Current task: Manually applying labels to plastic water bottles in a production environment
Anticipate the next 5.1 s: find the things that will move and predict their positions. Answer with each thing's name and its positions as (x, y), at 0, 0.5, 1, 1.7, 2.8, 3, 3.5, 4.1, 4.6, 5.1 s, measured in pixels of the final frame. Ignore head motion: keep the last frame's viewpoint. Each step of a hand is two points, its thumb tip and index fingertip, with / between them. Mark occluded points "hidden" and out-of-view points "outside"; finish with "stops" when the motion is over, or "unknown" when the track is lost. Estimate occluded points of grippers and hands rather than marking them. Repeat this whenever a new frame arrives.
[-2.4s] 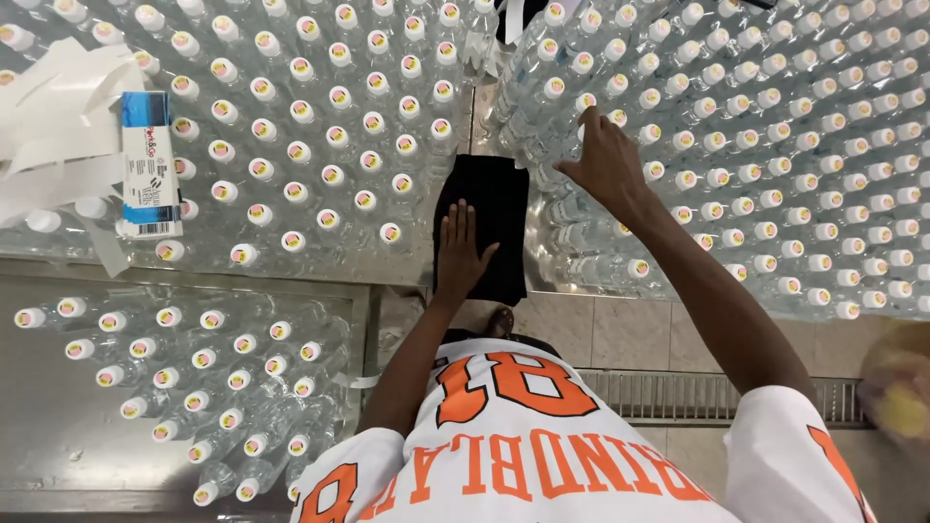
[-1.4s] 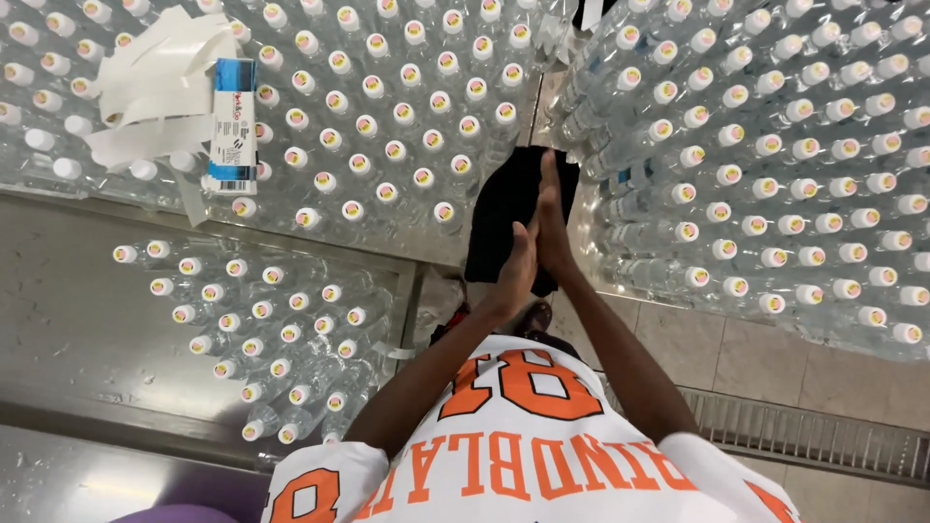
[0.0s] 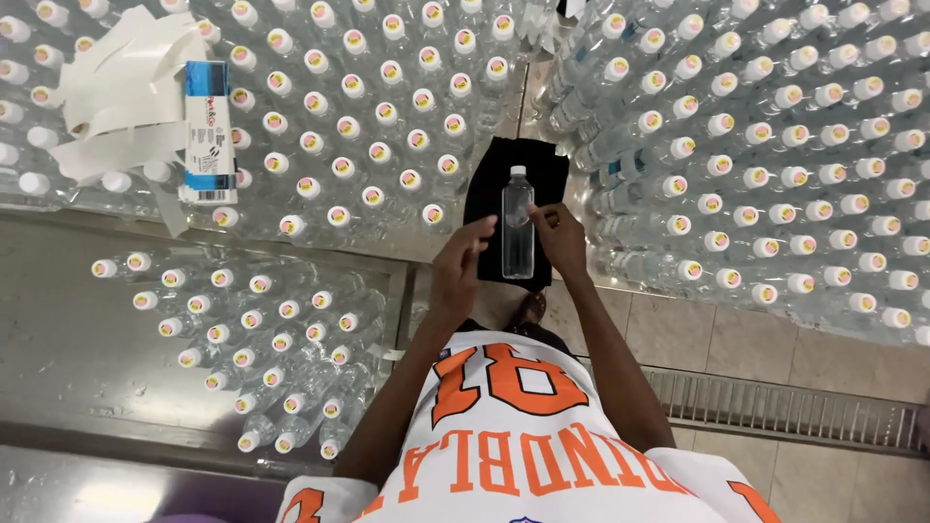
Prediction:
clear water bottle with white cap: (517, 224) (507, 220) (525, 220) (526, 217) (527, 207) stops
blue and white bottle label: (209, 131) (209, 131) (210, 124) (183, 125) (617, 272) (635, 281) (636, 303) (518, 235) (594, 269) (637, 261)
white label backing strip: hidden hidden hidden hidden hidden hidden hidden (557, 254) (563, 306) hidden
left hand: (472, 240)/(490, 217) (297, 259)/(297, 242) (236, 195)/(217, 183) (186, 193)/(181, 187) (605, 287)/(587, 265) (633, 295)/(617, 280) (629, 308)/(614, 295) (503, 224)/(491, 210) (554, 262)/(553, 244) (604, 272)/(611, 254)
right hand: (528, 210)/(543, 211) (497, 215)/(524, 198) (532, 224)/(554, 208) (534, 242)/(552, 219) (607, 286)/(623, 257) (639, 298)/(648, 273) (644, 293)/(641, 283) (584, 286)/(583, 279) (628, 260)/(629, 258) (668, 264)/(668, 263)

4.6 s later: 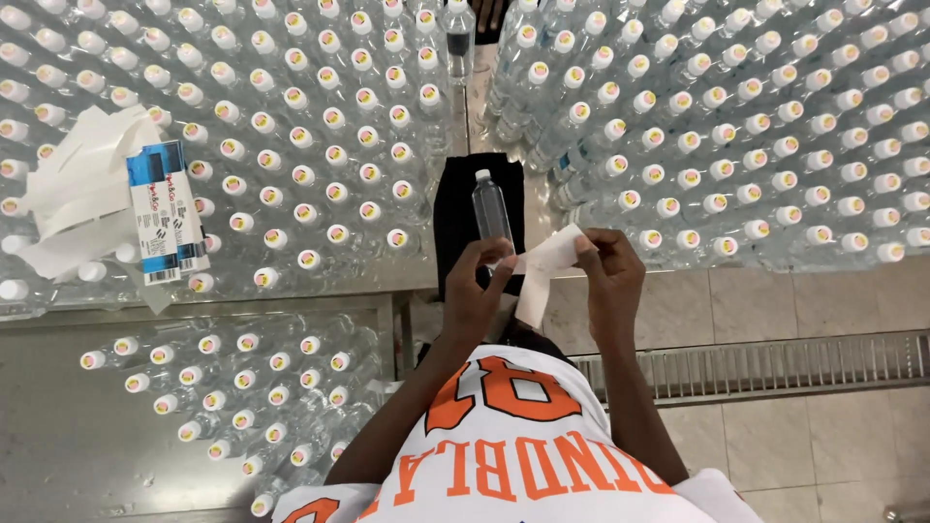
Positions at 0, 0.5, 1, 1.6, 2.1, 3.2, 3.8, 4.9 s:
blue and white bottle label: (552, 256) (592, 240) (595, 245) (598, 231) (563, 239) (520, 259) (497, 256) (493, 256)
white label backing strip: (532, 296) hidden hidden (223, 174) (72, 171) hidden hidden hidden
left hand: (513, 256)/(509, 241) (561, 256)/(565, 239) (592, 243)/(597, 227) (142, 189)/(161, 168) (69, 191)/(30, 194) (512, 254)/(501, 204) (487, 261)/(484, 268) (480, 257)/(474, 261)
right hand: (580, 239)/(582, 238) (619, 236)/(620, 235) (597, 251)/(596, 247) (649, 227)/(649, 236) (613, 234)/(610, 228) (537, 249)/(539, 245) (514, 255)/(515, 263) (506, 249)/(510, 256)

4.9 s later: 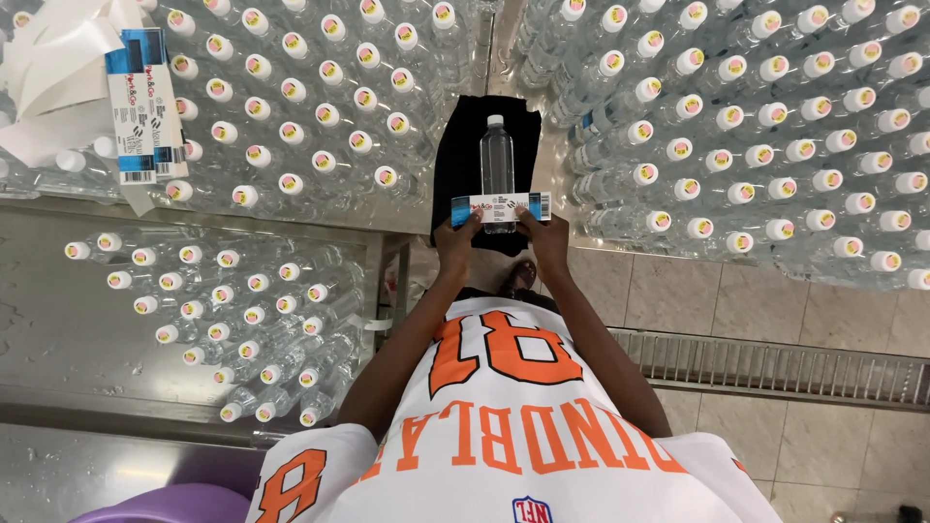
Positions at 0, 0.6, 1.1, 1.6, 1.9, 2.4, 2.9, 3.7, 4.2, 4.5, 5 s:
clear water bottle with white cap: (497, 169) (497, 169) (499, 162) (508, 164) (519, 171) (512, 166) (511, 181) (621, 235) (633, 221) (660, 222) (644, 263)
blue and white bottle label: (500, 209) (501, 207) (500, 202) (512, 203) (543, 215) (561, 192) (533, 236) (538, 212) (541, 195) (586, 182) (572, 267)
left hand: (485, 209)/(479, 211) (487, 207)/(482, 214) (487, 201)/(480, 211) (492, 203)/(484, 205) (502, 180)/(472, 147) (524, 129)/(497, 128) (534, 158)/(505, 141) (632, 261)/(601, 137) (615, 260)/(612, 193) (591, 249)/(605, 210) (593, 292)/(585, 238)
right hand: (514, 204)/(517, 213) (514, 204)/(517, 215) (489, 207)/(527, 198) (513, 207)/(537, 201) (538, 238)/(566, 199) (534, 234)/(564, 192) (523, 230)/(547, 169) (581, 259)/(613, 191) (636, 220)/(673, 194) (691, 215)/(726, 198) (651, 272)/(696, 230)

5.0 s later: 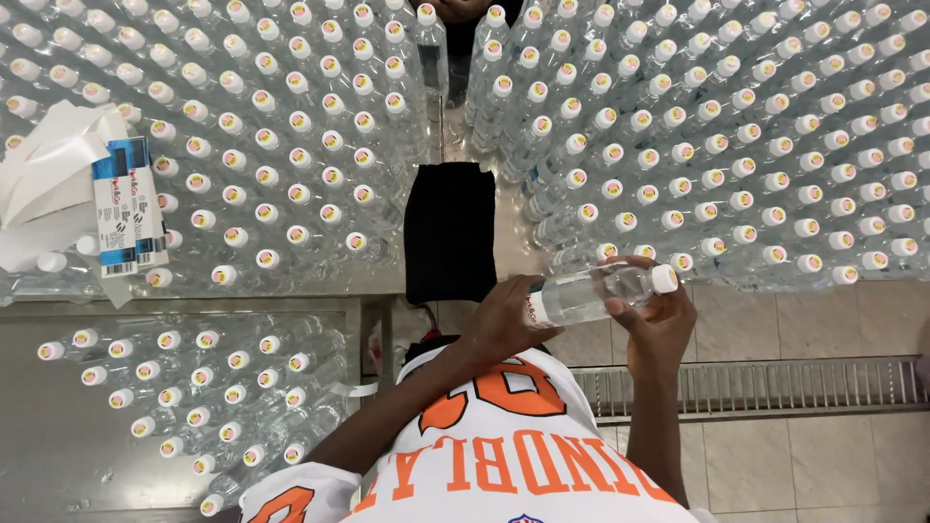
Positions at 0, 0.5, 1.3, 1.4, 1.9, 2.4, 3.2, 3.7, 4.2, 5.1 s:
clear water bottle with white cap: (596, 293) (523, 213) hidden hidden hidden hidden hidden hidden hidden hidden
clear water bottle with white cap: (366, 259) (366, 259) (366, 259) (366, 259) (366, 259) (375, 258) (448, 235) (446, 230) (433, 226) (458, 216)
blue and white bottle label: (113, 216) (113, 216) (113, 216) (113, 216) (113, 216) (113, 216) (250, 214) (342, 213) (374, 227) (425, 229)
left hand: (560, 328)/(544, 279) (476, 301)/(449, 259) (447, 241)/(476, 201) (483, 264)/(500, 210) (369, 248)/(341, 220) (166, 274)/(131, 249) (68, 276)/(73, 260) (266, 274)/(259, 256) (305, 273)/(299, 258) (351, 261)/(353, 246)
right hand: (601, 300)/(634, 258) (499, 217)/(526, 178) (458, 261)/(457, 193) (514, 223)/(492, 162) (420, 281)/(414, 253) (364, 265)/(388, 233) (449, 241)/(476, 222) (444, 243)/(477, 198) (426, 243)/(460, 201) (466, 290)/(473, 251)

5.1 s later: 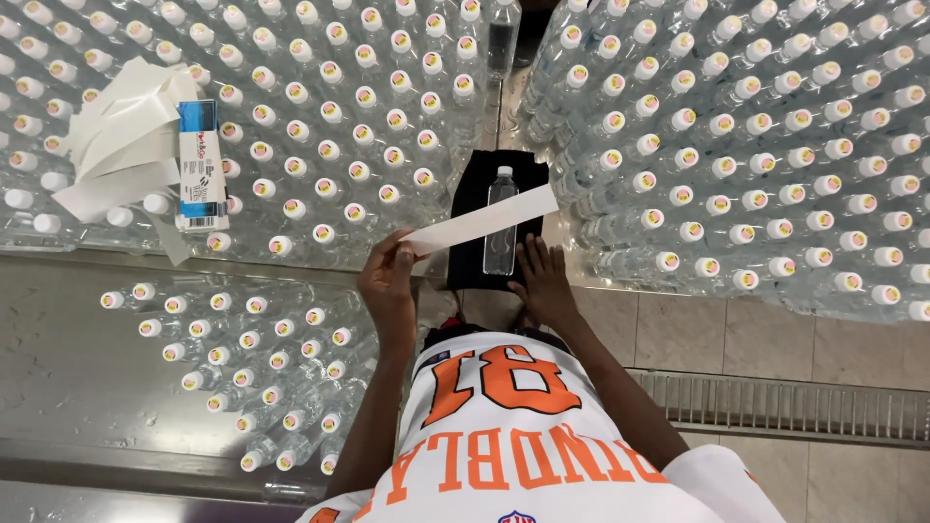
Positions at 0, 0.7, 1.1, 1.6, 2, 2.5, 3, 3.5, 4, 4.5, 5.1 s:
blue and white bottle label: (480, 221) (528, 258) (542, 259) (577, 271) (598, 276) (580, 252) (581, 277) (587, 251) (556, 279) (587, 259) (584, 233)
white label backing strip: hidden hidden hidden hidden hidden hidden hidden (579, 274) (381, 199) (185, 125) (109, 119)
left hand: (404, 247)/(406, 232) (513, 265)/(494, 227) (537, 262)/(522, 241) (561, 263)/(554, 250) (578, 269)/(573, 251) (551, 253)/(536, 236) (569, 251)/(553, 221) (538, 250)/(550, 239) (558, 252)/(573, 246) (112, 124)/(138, 108) (391, 228)/(406, 204)
right hand: (505, 282)/(516, 244) (511, 273)/(519, 238) (540, 269)/(542, 245) (563, 268)/(565, 251) (574, 266)/(576, 256) (620, 259)/(613, 265) (614, 261)/(616, 249) (618, 253)/(611, 252) (565, 275)/(562, 273) (644, 254)/(643, 253) (630, 237)/(619, 227)

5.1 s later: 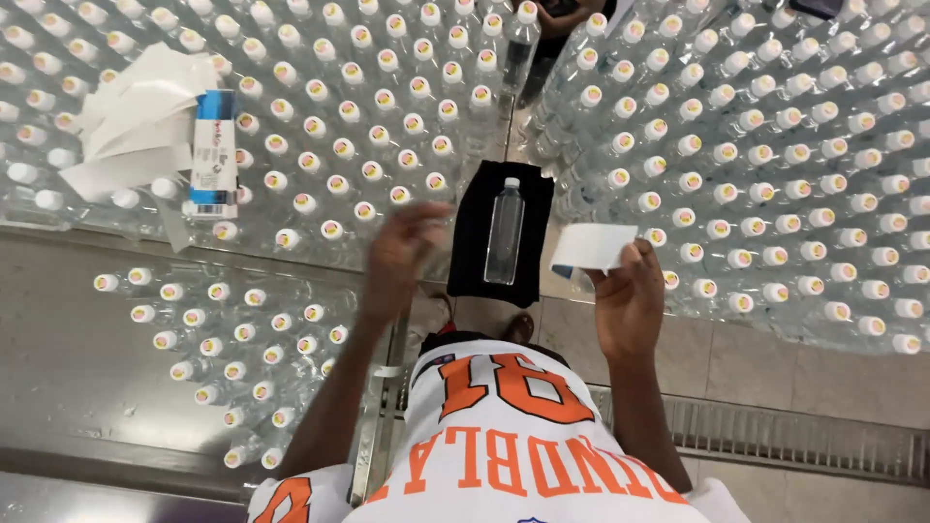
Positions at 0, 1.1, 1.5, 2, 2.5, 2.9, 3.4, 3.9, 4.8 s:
clear water bottle with white cap: (504, 232) (504, 232) (504, 232) (504, 232) (504, 232) (504, 232) (504, 232) (510, 226) (523, 245)
blue and white bottle label: (593, 247) (544, 237) (515, 251) (504, 258) (501, 260) (501, 262) (501, 263) (508, 256) (566, 277)
left hand: (409, 228)/(424, 206) (547, 294)/(545, 287) (501, 254)/(496, 255) (490, 256)/(484, 259) (486, 260)/(480, 261) (485, 261)/(479, 262) (486, 263)/(480, 265) (493, 259)/(487, 259) (531, 219)/(490, 195)
right hand: (639, 253)/(628, 244) (570, 243)/(569, 249) (545, 263)/(541, 266) (524, 264)/(525, 274) (521, 267)/(523, 280) (519, 268)/(523, 283) (516, 267)/(520, 282) (506, 265)/(524, 272) (564, 304)/(600, 258)

